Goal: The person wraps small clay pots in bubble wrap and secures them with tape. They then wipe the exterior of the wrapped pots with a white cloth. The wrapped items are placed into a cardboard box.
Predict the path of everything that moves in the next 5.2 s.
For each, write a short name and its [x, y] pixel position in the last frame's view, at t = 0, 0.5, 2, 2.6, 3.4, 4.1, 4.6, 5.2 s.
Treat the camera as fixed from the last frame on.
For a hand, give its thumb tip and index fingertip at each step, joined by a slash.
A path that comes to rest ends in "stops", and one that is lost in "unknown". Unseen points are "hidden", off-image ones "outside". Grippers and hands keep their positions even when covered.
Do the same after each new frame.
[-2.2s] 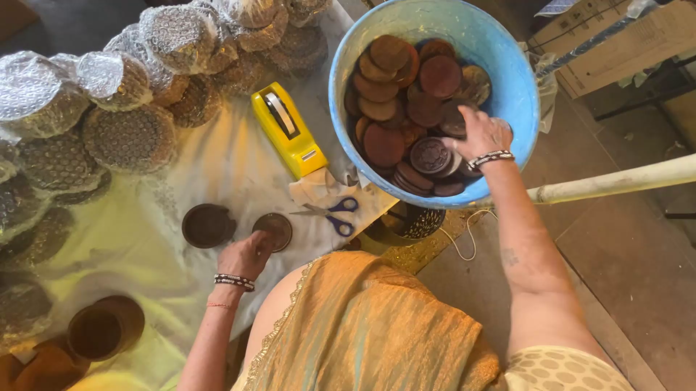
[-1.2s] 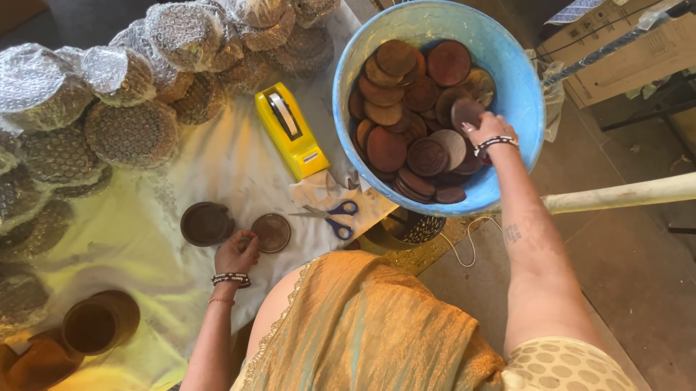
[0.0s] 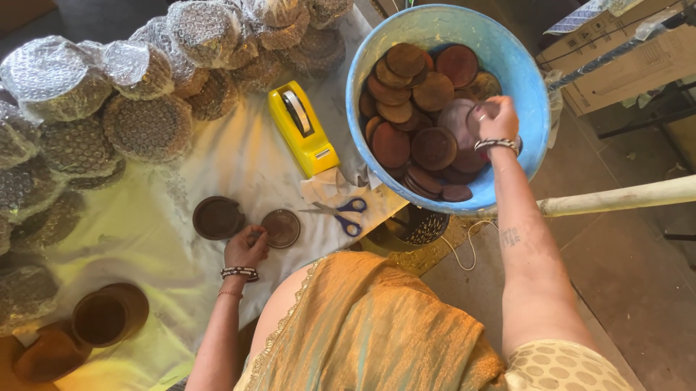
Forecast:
small brown coaster: hidden hidden hidden hidden [463, 180] [311, 173] [230, 212] [200, 232]
pale mauve-brown coaster: [482, 117] [489, 149] [504, 145] stops
patterned golden-brown coaster: hidden hidden [405, 99] [386, 98] stops
left hand: [266, 234]/[266, 233] [267, 233]/[267, 232] [268, 231]/[267, 230] [269, 232]/[268, 231] [268, 232]/[267, 231] [264, 246]/[262, 244] [217, 268]/[218, 266] [213, 267]/[217, 266]
right hand: [474, 114]/[486, 104] [487, 130]/[493, 124] [414, 113]/[410, 118] [423, 172]/[439, 159] [453, 185]/[471, 171] [322, 171]/[323, 161] [233, 224]/[227, 212] [252, 212]/[252, 204]

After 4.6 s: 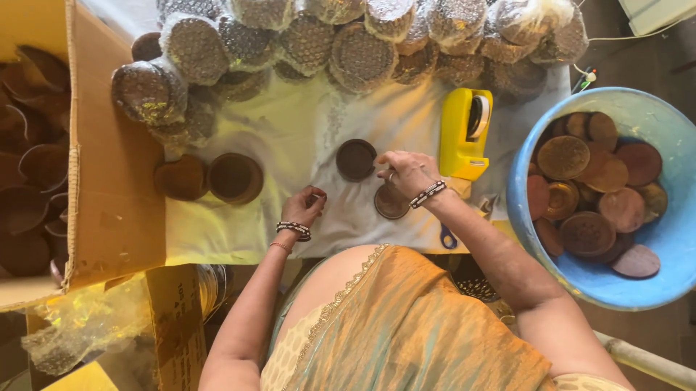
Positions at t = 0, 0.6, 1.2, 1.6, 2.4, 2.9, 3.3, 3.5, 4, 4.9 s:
small brown coaster: [382, 163] [347, 163] stops
left hand: [324, 198]/[323, 197] [320, 196]/[321, 197] [313, 184]/[307, 163] [259, 190]/[226, 157] [275, 201]/[248, 176] [307, 221]/[291, 193] [307, 229]/[289, 208] [311, 233]/[293, 213] [299, 243]/[288, 223] [149, 304]/[159, 301]
right hand: [379, 174]/[380, 161] [385, 174]/[387, 167] [386, 210]/[386, 196] [388, 204]/[388, 192] [383, 197]/[391, 191] [379, 193]/[386, 186] [373, 192]/[380, 184] [372, 192]/[377, 184] [381, 183]/[389, 176] [392, 171]/[402, 165]

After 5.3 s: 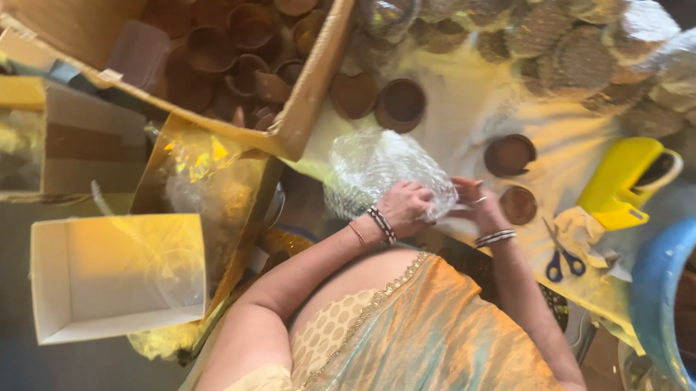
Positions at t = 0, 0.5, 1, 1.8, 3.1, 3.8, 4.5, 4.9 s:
clear bubble wrap sheet: [386, 174] [464, 204] [501, 220] [411, 85] [458, 153] [502, 166] [491, 168] [480, 194]
left hand: [436, 220]/[433, 209] [455, 204]/[462, 186] [491, 174]/[483, 174] [437, 94]/[432, 110] [509, 211]/[513, 202] [523, 153]/[533, 134] [519, 159]/[516, 146] [521, 179]/[537, 165]
right hand: [476, 178]/[455, 181] [506, 210]/[500, 207] [551, 231]/[545, 227] [489, 226]/[494, 204] [524, 179]/[510, 178] [536, 177]/[542, 168] [518, 177]/[525, 164] [519, 180]/[530, 162]

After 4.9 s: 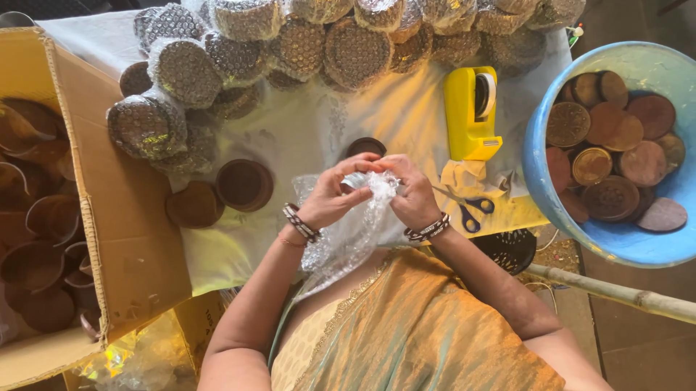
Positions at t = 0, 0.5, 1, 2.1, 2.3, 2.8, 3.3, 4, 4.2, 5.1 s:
clear bubble wrap sheet: [353, 223] [344, 223] [347, 204] [350, 239] [341, 239] [358, 225] [351, 221] [368, 213] [368, 209] [377, 207]
left hand: [372, 190]/[377, 169] [361, 178]/[353, 174] [340, 165]/[343, 156] [364, 210]/[364, 200] [354, 212]/[351, 204] [371, 210]/[369, 177] [337, 188]/[335, 173] [340, 178]/[338, 172] [343, 176]/[340, 162] [266, 180]/[237, 169]
right hand: [377, 185]/[372, 167] [387, 189]/[390, 184] [402, 184]/[410, 177] [385, 204]/[384, 200] [378, 207]/[383, 200] [383, 195]/[394, 195] [390, 194]/[390, 186] [420, 183]/[411, 176] [422, 179]/[413, 171] [427, 185]/[423, 184]

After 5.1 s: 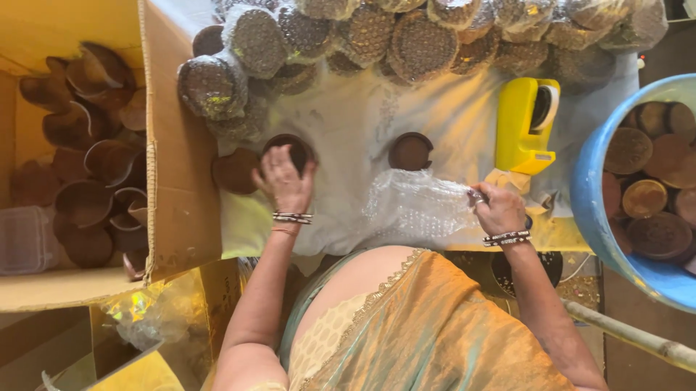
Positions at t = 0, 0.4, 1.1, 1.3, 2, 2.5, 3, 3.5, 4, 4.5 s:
clear bubble wrap sheet: [419, 206] [413, 205] [398, 202] [403, 199] [401, 190] [421, 179] [415, 172] [420, 167] [431, 179] [426, 197]
heart-shaped brown holder: [235, 172] [232, 168] [284, 148] [272, 140] [264, 147] [273, 150] [250, 157] [233, 160] [245, 166] [245, 166]
round brown clay pot stack: [288, 155] [288, 155] [288, 155] [293, 162] [262, 177] [255, 178] stops
left hand: [315, 162]/[289, 146] [262, 164]/[254, 165] [316, 174]/[302, 160] [315, 170]/[248, 150] [285, 172]/[239, 164] [285, 189]/[271, 164] [279, 174]/[268, 173] [286, 160]/[265, 138] [406, 181]/[404, 165] [427, 179]/[428, 165]
right hand: [476, 192]/[470, 190] [477, 197]/[469, 188] [472, 201]/[464, 188] [466, 199]/[464, 189] [463, 198]/[462, 189] [474, 192]/[468, 182] [479, 187]/[475, 186] [483, 193]/[466, 183] [485, 195]/[469, 176] [446, 189]/[451, 172]

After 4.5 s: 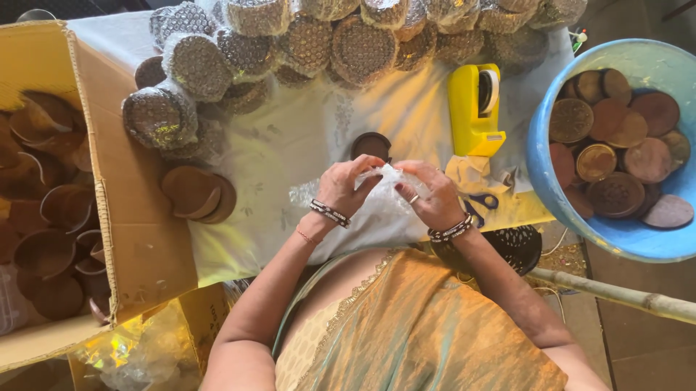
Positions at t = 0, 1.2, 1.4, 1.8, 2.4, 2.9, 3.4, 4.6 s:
clear bubble wrap sheet: [381, 195] [382, 191] [390, 197] [395, 188] [375, 186] [338, 188] [258, 150] [352, 174]
small notched brown coaster holder: [370, 149] [370, 149] [370, 149] [370, 149] [370, 149] [370, 149] [361, 154] [424, 139]
left hand: [379, 178]/[378, 165] [367, 172]/[351, 143] [378, 189]/[378, 162] [366, 195]/[370, 188] [335, 161]/[333, 150] [281, 139]/[288, 138] [219, 153]/[225, 149] [359, 218]/[354, 198]
right hand: [399, 185]/[401, 168] [408, 158]/[405, 161] [407, 159]/[407, 159] [434, 148]/[429, 146] [421, 156]/[414, 146] [394, 189]/[391, 171] [355, 184]/[347, 150] [399, 173]/[415, 144]

